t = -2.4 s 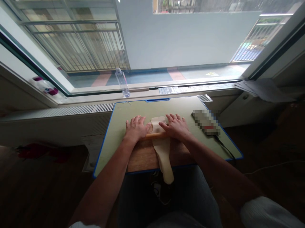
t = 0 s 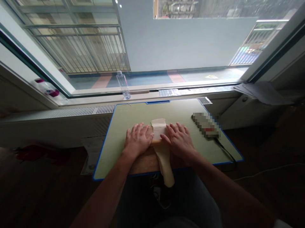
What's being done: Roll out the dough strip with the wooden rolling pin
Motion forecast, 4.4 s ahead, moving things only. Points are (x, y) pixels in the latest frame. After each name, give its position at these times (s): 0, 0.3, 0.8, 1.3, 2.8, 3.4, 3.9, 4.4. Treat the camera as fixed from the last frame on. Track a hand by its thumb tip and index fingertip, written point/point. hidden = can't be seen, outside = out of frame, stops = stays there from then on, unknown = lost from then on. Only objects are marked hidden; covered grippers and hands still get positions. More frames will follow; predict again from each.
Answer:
wooden rolling pin: (158, 142) (156, 137) (156, 137) (158, 147) (156, 136) (156, 140) (159, 149) (158, 146)
left hand: (152, 133)/(148, 126) (151, 125)/(146, 119) (151, 125)/(146, 120) (152, 142)/(148, 133) (149, 124)/(144, 119) (150, 126)/(145, 121) (152, 146)/(150, 136) (152, 140)/(148, 132)
right hand: (162, 135)/(167, 125) (159, 127)/(164, 118) (159, 128)/(165, 119) (164, 147)/(169, 133) (158, 127)/(162, 118) (159, 131)/(165, 121) (163, 150)/(168, 135) (163, 144)/(167, 131)

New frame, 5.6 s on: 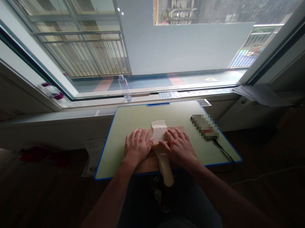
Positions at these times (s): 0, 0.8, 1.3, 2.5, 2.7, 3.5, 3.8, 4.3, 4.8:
left hand: (151, 138)/(148, 131) (152, 139)/(148, 131) (152, 137)/(148, 129) (151, 135)/(147, 128) (152, 144)/(148, 136) (152, 135)/(148, 128) (151, 130)/(146, 123) (151, 130)/(146, 124) (151, 136)/(147, 129)
right hand: (161, 141)/(165, 131) (162, 143)/(166, 131) (161, 140)/(166, 130) (160, 139)/(165, 130) (162, 149)/(167, 135) (159, 140)/(164, 130) (158, 133)/(163, 124) (158, 133)/(164, 124) (160, 140)/(165, 130)

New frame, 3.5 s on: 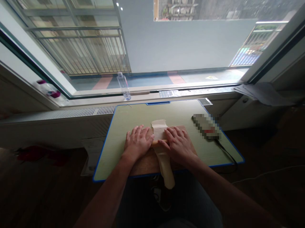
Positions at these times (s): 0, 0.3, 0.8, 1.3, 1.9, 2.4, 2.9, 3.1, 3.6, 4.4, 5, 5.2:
left hand: (152, 135)/(148, 128) (151, 130)/(146, 123) (151, 130)/(146, 123) (151, 136)/(147, 129) (151, 137)/(147, 130) (151, 134)/(147, 128) (151, 132)/(147, 126) (151, 133)/(147, 126) (151, 135)/(147, 128) (150, 129)/(145, 123) (150, 129)/(146, 123) (151, 132)/(146, 125)
right hand: (160, 140)/(165, 130) (158, 133)/(164, 123) (158, 133)/(164, 123) (160, 140)/(166, 130) (160, 142)/(167, 131) (159, 138)/(165, 128) (159, 135)/(164, 126) (158, 135)/(164, 127) (160, 138)/(165, 129) (158, 131)/(164, 122) (158, 132)/(164, 123) (159, 135)/(165, 126)

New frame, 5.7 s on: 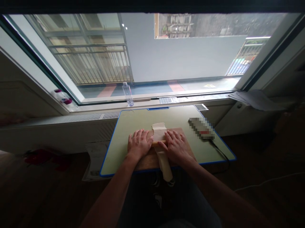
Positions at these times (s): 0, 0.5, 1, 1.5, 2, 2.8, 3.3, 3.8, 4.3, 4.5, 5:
right hand: (160, 142)/(165, 132) (158, 137)/(163, 131) (158, 135)/(163, 128) (159, 138)/(164, 131) (159, 138)/(164, 131) (158, 136)/(163, 130) (159, 138)/(164, 130) (158, 133)/(163, 126) (158, 135)/(163, 128) (159, 137)/(163, 130) (159, 139)/(163, 132)

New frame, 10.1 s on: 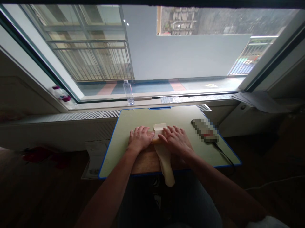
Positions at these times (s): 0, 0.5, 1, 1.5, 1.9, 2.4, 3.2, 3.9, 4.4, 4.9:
wooden rolling pin: (158, 142) (158, 142) (159, 146) (160, 152) (159, 145) (157, 139) (159, 144) (159, 146) (160, 151) (160, 149)
left hand: (153, 133)/(149, 128) (153, 133)/(149, 129) (152, 139)/(149, 132) (154, 151)/(151, 141) (152, 139)/(149, 132) (152, 128)/(148, 124) (152, 136)/(149, 131) (152, 139)/(148, 130) stops
right hand: (160, 135)/(164, 129) (160, 135)/(164, 129) (162, 143)/(166, 133) (167, 155)/(169, 141) (163, 142)/(166, 132) (159, 131)/(163, 124) (161, 141)/(165, 132) (165, 133)/(169, 127) (168, 141)/(170, 132) (167, 139)/(170, 131)

